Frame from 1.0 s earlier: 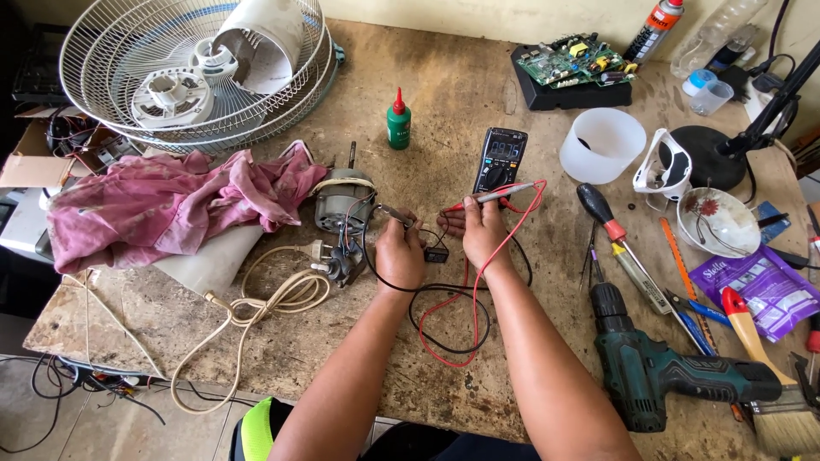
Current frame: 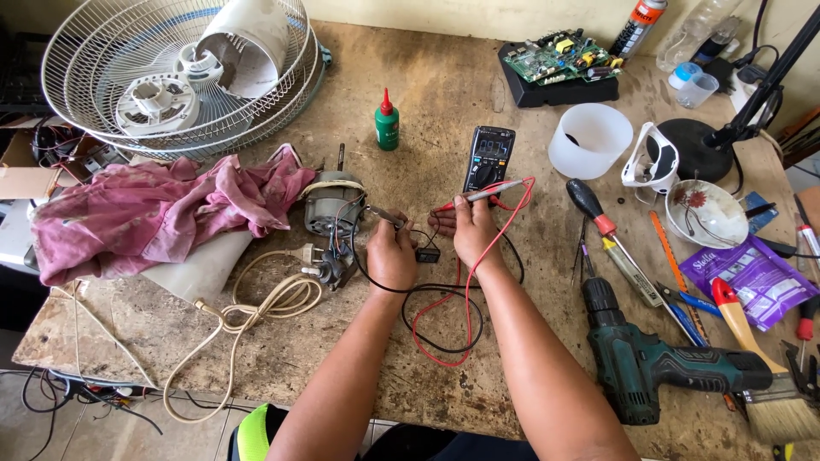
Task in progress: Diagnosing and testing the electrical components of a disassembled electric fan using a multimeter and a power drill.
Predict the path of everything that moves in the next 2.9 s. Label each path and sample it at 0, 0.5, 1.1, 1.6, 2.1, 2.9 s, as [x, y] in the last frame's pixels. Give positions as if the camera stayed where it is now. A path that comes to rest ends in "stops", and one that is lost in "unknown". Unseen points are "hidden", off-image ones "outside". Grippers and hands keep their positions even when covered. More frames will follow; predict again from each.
small black capacitor: [427, 255] [427, 255] [426, 255] [426, 256] [426, 255] [430, 235]

